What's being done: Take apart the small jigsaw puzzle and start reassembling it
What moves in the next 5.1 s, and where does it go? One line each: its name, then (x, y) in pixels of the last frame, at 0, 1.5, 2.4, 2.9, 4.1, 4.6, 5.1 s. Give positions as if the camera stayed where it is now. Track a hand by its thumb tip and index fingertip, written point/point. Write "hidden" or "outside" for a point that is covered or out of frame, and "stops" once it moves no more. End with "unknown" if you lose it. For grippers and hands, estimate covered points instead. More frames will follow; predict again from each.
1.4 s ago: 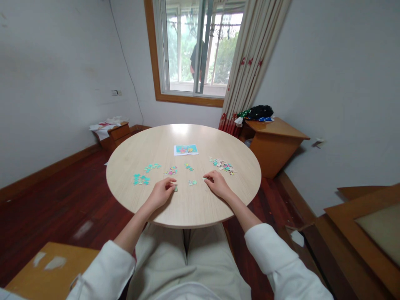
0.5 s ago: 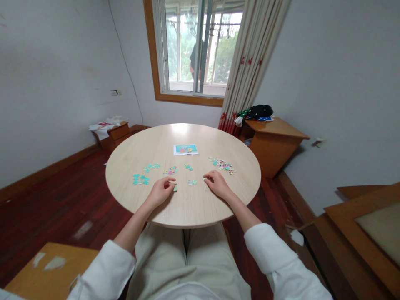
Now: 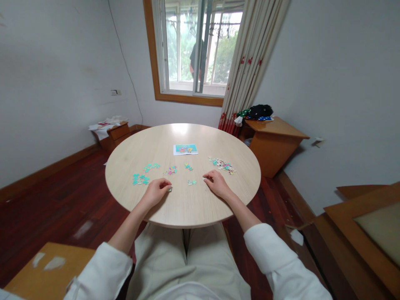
green jigsaw piece: (170, 189) (153, 191) hidden hidden hidden hidden hidden
pale green jigsaw piece: (204, 180) (206, 189) (183, 190) hidden hidden hidden hidden
left hand: (172, 187)/(171, 188) (156, 189)/(156, 191) (146, 195)/(152, 191) (146, 192)/(149, 189) (176, 182)/(180, 181) (170, 189)/(172, 192) (158, 189)/(166, 186)
right hand: (205, 180)/(203, 179) (209, 189)/(206, 187) (186, 203)/(183, 191) (175, 186)/(176, 172) (207, 165)/(207, 165) (207, 196)/(204, 196) (172, 195)/(166, 184)

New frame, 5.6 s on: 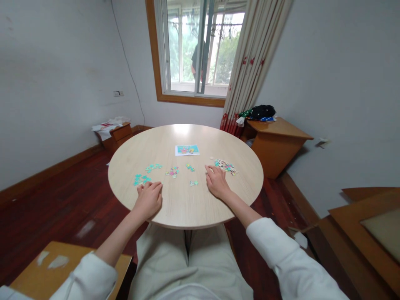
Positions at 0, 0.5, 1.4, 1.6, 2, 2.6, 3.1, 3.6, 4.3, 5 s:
turquoise jigsaw piece: hidden hidden hidden hidden hidden hidden (207, 167) (208, 167) (207, 173) (205, 180)
left hand: (158, 194)/(165, 188) (152, 184)/(155, 187) (167, 165)/(160, 161) (169, 167)/(166, 161) (181, 177)/(176, 168) (182, 174)/(180, 166) (179, 171)/(181, 165) (177, 169)/(180, 165) (163, 170)/(160, 178) (182, 192)/(185, 192)
right hand: (208, 176)/(204, 167) (207, 176)/(203, 168) (208, 176)/(203, 168) (209, 175)/(205, 167) (214, 173)/(209, 166) (211, 163)/(210, 158) (207, 168)/(204, 168) (210, 167)/(205, 164) (212, 179)/(204, 176) (210, 185)/(203, 182)

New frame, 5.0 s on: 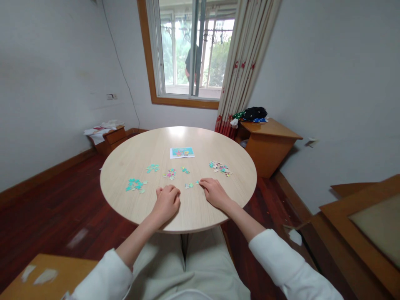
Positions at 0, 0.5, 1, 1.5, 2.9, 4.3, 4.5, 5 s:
turquoise jigsaw piece: (199, 182) (192, 197) stops
left hand: (176, 197)/(180, 196) (181, 211)/(191, 205) (184, 210)/(190, 201) (193, 204)/(193, 193) unknown
right hand: (205, 187)/(197, 185) (202, 199)/(192, 194) (207, 195)/(197, 189) (218, 176)/(214, 173) (213, 168)/(212, 164) (201, 178)/(201, 178) (202, 178)/(203, 178) (196, 179)/(201, 185)

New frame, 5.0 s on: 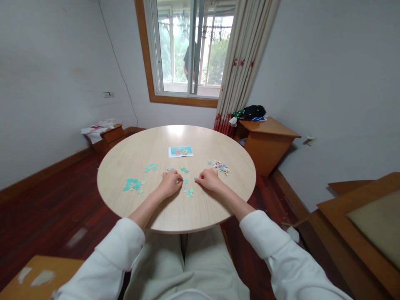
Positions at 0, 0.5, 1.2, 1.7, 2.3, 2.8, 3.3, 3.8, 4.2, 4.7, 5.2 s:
turquoise jigsaw piece: (196, 180) (191, 180) (185, 179) (179, 178) (178, 181) (177, 182) hidden hidden hidden hidden hidden
teal and green jigsaw piece: hidden (203, 175) (196, 176) (188, 169) (187, 169) (187, 169) (187, 169) (187, 169) (187, 169) (187, 169) hidden
pink patterned jigsaw piece: hidden hidden hidden hidden (198, 169) (192, 177) (173, 174) hidden hidden hidden hidden
left hand: (180, 182)/(183, 183) (194, 182)/(195, 186) (184, 183)/(186, 185) (177, 183)/(181, 183) (176, 184)/(179, 184) (174, 185)/(178, 186) (170, 190)/(175, 190) (177, 185)/(178, 177) (176, 184)/(178, 180) (176, 189)/(179, 191) (176, 189)/(180, 190)
right hand: (195, 179)/(199, 184) (207, 176)/(205, 175) (199, 178)/(197, 179) (191, 173)/(188, 167) (200, 173)/(197, 171) (196, 180)/(191, 180) (181, 178)/(174, 175) (210, 169)/(208, 163) (211, 168)/(209, 167) (212, 164)/(209, 165) (207, 171)/(202, 172)

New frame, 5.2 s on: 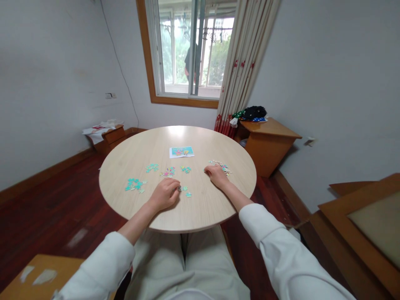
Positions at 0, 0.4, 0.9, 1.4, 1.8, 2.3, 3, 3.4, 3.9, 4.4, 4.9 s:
light blue jigsaw piece: (205, 171) (205, 173) (188, 182) (180, 182) hidden hidden hidden hidden hidden hidden hidden
multicolored jigsaw piece: hidden hidden hidden hidden hidden hidden hidden (198, 183) (198, 172) (196, 176) (169, 175)
left hand: (177, 189)/(181, 190) (166, 182)/(171, 184) (165, 181)/(169, 184) (165, 182)/(169, 184) (164, 182)/(168, 185) (164, 182)/(168, 185) (164, 188)/(167, 192) (176, 186)/(181, 186) (167, 184)/(171, 186) (168, 184)/(174, 184) (154, 185)/(158, 189)
right hand: (208, 171)/(203, 172) (208, 174)/(204, 174) (195, 185)/(187, 184) (189, 182)/(180, 181) (200, 179)/(195, 179) (201, 178)/(196, 176) (208, 179)/(207, 180) (202, 187)/(198, 188) (205, 176)/(198, 174) (200, 178)/(195, 178) (170, 184)/(166, 187)

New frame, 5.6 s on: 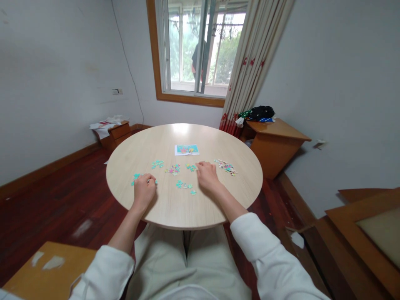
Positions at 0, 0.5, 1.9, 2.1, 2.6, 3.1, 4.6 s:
pale blue jigsaw piece: hidden hidden (202, 175) (192, 180) stops
left hand: (151, 181)/(155, 183) (158, 179)/(162, 183) (169, 178)/(172, 181) (169, 179)/(174, 182) (172, 181)/(177, 184) (172, 180)/(177, 184) (170, 179)/(173, 182)
right hand: (199, 170)/(195, 166) (220, 166)/(219, 169) (206, 181)/(199, 177) (198, 186)/(190, 182) (197, 184)/(189, 178) (212, 171)/(209, 171) (214, 163)/(212, 163)

